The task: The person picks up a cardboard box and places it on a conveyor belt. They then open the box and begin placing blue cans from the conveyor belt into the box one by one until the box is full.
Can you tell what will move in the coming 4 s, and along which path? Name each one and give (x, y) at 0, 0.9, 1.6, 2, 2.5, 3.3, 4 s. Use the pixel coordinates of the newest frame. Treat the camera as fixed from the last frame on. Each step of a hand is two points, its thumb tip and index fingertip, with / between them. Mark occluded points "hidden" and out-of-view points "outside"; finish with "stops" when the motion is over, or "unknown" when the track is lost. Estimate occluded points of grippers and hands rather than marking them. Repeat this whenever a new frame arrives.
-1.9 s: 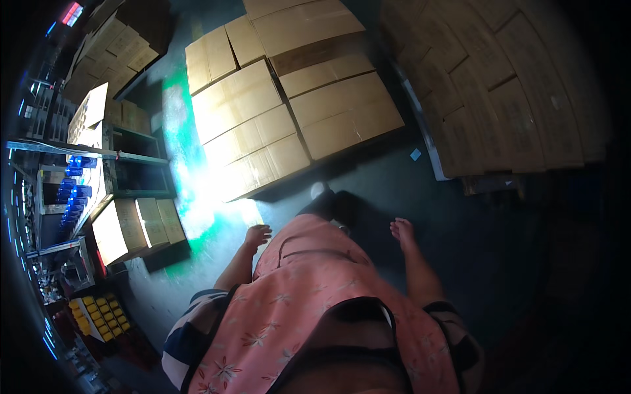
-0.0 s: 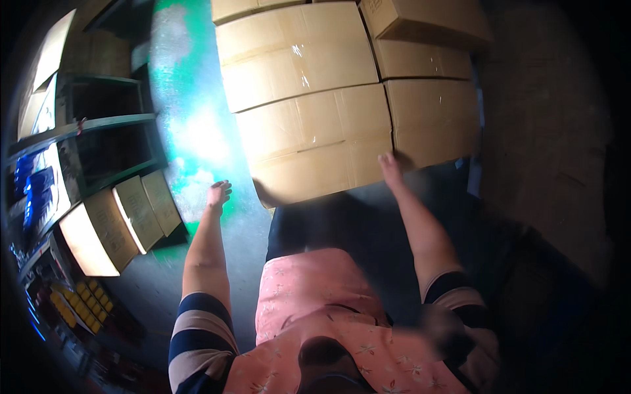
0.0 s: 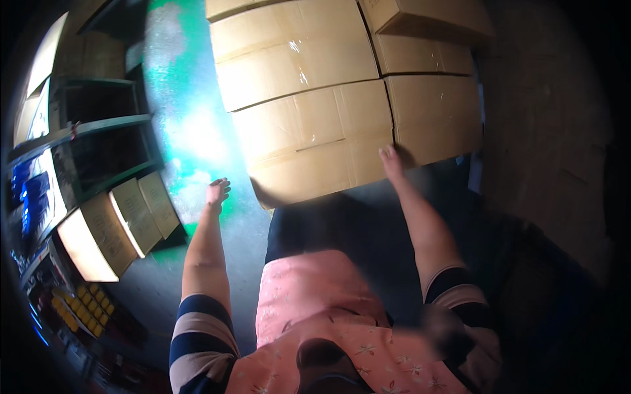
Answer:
cardboard box with printed sides: (315, 144) (311, 143) (301, 157) (297, 179) (284, 211) (240, 361) (153, 367)
left hand: (225, 180)/(226, 179) (257, 142)/(262, 145) (231, 145)/(238, 148) (223, 171)/(229, 172) (181, 282)/(190, 280) outside outside
right hand: (379, 150)/(386, 147) (385, 118)/(386, 119) (376, 153)/(376, 154) (385, 166)/(379, 166) (394, 177)/(379, 167) (304, 285)/(283, 260) (157, 330)/(154, 313)

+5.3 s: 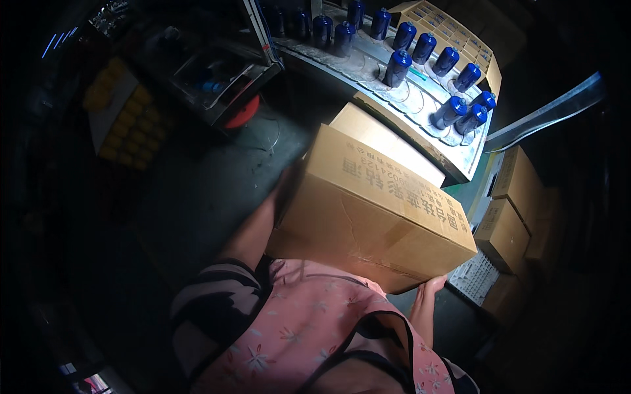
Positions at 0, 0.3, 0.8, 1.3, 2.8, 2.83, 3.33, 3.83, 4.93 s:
cardboard box with printed sides: (373, 212) (368, 198) (352, 180) (341, 146) (360, 134) (360, 134) (349, 154) stops
blue bottle: hidden hidden hidden hidden (363, 6) (363, 6) (363, 6) (334, 16) (390, 7)
left hand: (298, 158)/(307, 158) (299, 124)/(310, 131) (299, 99)/(310, 113) (295, 51)/(296, 67) (324, 81)/(319, 81) (324, 81)/(319, 81) (316, 81)/(311, 80) (307, 78)/(302, 75) (317, 85)/(314, 81)
right hand: (447, 271)/(441, 263) (446, 240)/(438, 237) (420, 203)/(420, 216) (423, 157)/(426, 173) (338, 22)/(340, 23) (339, 22)/(341, 23) (352, 43)/(355, 35) (340, 40)/(352, 35) (415, 21)/(420, 21)

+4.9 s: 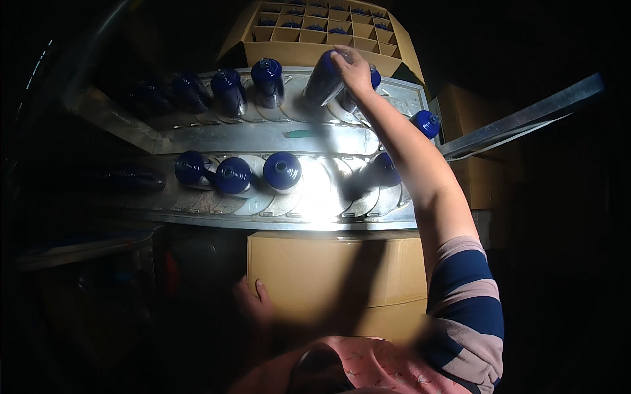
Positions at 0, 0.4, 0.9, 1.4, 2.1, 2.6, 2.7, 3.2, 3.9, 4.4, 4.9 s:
blue bottle: (325, 77) (277, 74) (248, 92) (248, 92) (248, 92) (248, 92) (248, 92) (248, 92) hidden hidden hidden
blue bottle: (363, 84) (363, 84) (328, 93) (249, 87) (249, 87) (249, 87) (249, 87) (249, 87) (249, 87) (249, 87) hidden
blue bottle: (282, 171) (282, 171) (282, 171) (282, 171) (415, 187) (414, 175) stops
blue bottle: hidden hidden hidden hidden (143, 194) (143, 194) (143, 194) (219, 181) (316, 190) (334, 194) (334, 194)
left hand: (259, 284)/(249, 278) (255, 278)/(243, 270) (262, 285)/(249, 278) (261, 279)/(249, 273) (259, 282)/(247, 277) (254, 287)/(240, 281) (254, 286)/(241, 280) (256, 283)/(242, 277) (254, 284)/(240, 278) (251, 283)/(237, 277) (253, 293)/(239, 285)
right hand: (331, 54)/(336, 46) (301, 58)/(313, 43) (320, 74)/(327, 68) (332, 163)/(334, 139) (421, 171)/(425, 161) (260, 167)/(259, 147) (222, 176)/(218, 150) (216, 178)/(215, 160) (328, 175)/(327, 161) (328, 138)/(323, 118) (319, 129)/(316, 123)

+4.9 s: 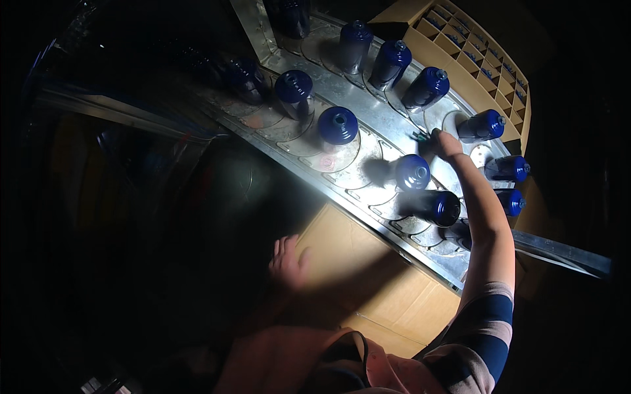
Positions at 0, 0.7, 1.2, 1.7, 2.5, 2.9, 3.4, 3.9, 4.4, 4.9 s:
cardboard box with printed sides: (373, 286) (373, 286) (373, 286) (373, 286) (373, 286) (375, 293) (354, 321) (355, 294) (358, 302) (370, 289)
green utility knife: (422, 138) (375, 302) (299, 276) (408, 313) (429, 309) (420, 326) (358, 382) (378, 354) (446, 328) (470, 301)
left hand: (307, 251)/(297, 237) (307, 278)/(299, 261) (281, 290)/(274, 277) (282, 275)/(279, 263) (348, 280)/(337, 282) (357, 308)/(347, 299) (287, 371)/(283, 367) (297, 317)/(301, 314) (298, 320)/(306, 307) (350, 232)/(349, 213)
right hand: (435, 144)/(434, 137) (371, 310)/(368, 311) (309, 289)/(314, 284) (410, 321)/(415, 317) (427, 317)/(424, 314) (418, 334)/(419, 331) (358, 390)/(357, 390) (368, 358)/(372, 355) (438, 326)/(441, 320) (467, 301)/(469, 289)

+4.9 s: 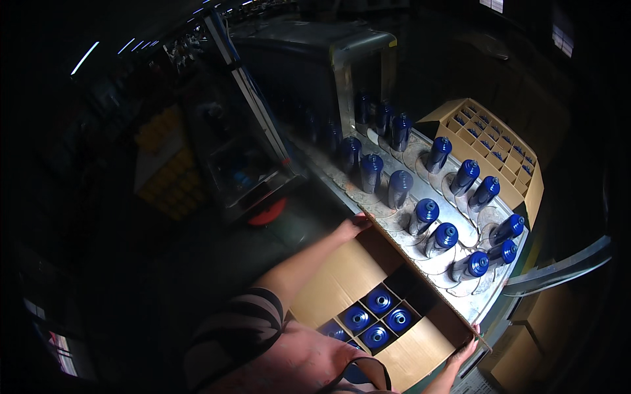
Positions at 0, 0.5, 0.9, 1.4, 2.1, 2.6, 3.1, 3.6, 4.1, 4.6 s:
cardboard box with printed sides: (380, 310) (389, 295) (375, 303) (340, 329) (344, 322) (374, 302) (358, 313) (349, 299) (361, 300) (365, 298)
green utility knife: (480, 337) (481, 334) (476, 340) (436, 364) (441, 340) (435, 338) (427, 337) (440, 347) (420, 361) (424, 365)
left hand: (372, 226)/(373, 215) (373, 217)/(374, 223) (350, 215)/(352, 220) (317, 243)/(319, 240) (335, 235)/(331, 245) (360, 233)/(355, 218) (347, 316)/(364, 299) (280, 218)/(290, 210) (296, 246)/(302, 254) (308, 246)/(301, 249)
right hand: (476, 332)/(478, 325) (477, 329)/(469, 322) (469, 338)/(467, 333) (428, 358)/(441, 351) (435, 340)/(431, 340) (458, 326)/(453, 328) (423, 333)/(423, 331) (435, 354)/(438, 349) (421, 355)/(417, 360) (425, 359)/(425, 365)

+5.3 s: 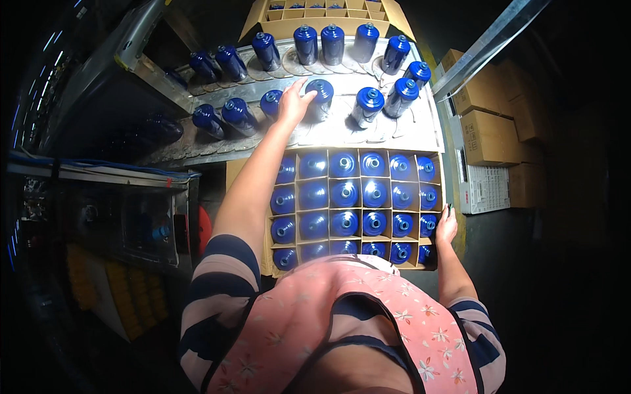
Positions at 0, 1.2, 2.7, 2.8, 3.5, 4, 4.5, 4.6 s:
blue bottle: hidden hidden (280, 90) (280, 90) (322, 81) stops
blue bottle: hidden hidden (251, 100) (251, 100) (283, 92) (296, 100) stops
blue bottle: hidden hidden (213, 116) (213, 116) (213, 116) (213, 116) (290, 100) (292, 104)
left hand: (314, 95)/(303, 81) (259, 188)/(256, 179) (294, 95)/(289, 85) (298, 95)/(294, 84) (288, 92)/(282, 81) (272, 93)/(261, 80) (293, 95)/(285, 84) (292, 103)/(285, 91)

